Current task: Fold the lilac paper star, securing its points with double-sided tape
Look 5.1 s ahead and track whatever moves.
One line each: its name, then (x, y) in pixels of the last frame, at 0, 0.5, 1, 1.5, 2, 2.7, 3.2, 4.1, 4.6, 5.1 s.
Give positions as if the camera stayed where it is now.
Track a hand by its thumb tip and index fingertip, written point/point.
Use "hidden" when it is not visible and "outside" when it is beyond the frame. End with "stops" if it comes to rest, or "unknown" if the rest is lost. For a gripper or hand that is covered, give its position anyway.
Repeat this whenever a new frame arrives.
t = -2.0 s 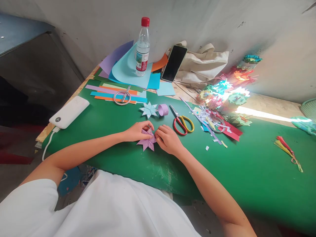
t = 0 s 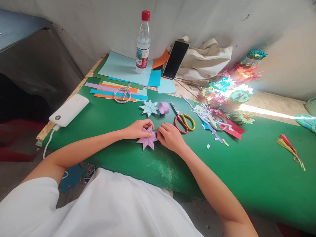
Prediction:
right hand: (157, 131)/(158, 135) (204, 112)/(207, 121) (193, 114)/(194, 114) (153, 130)/(155, 133) (157, 129)/(159, 131) (154, 135)/(156, 139) (155, 135)/(157, 141) stops

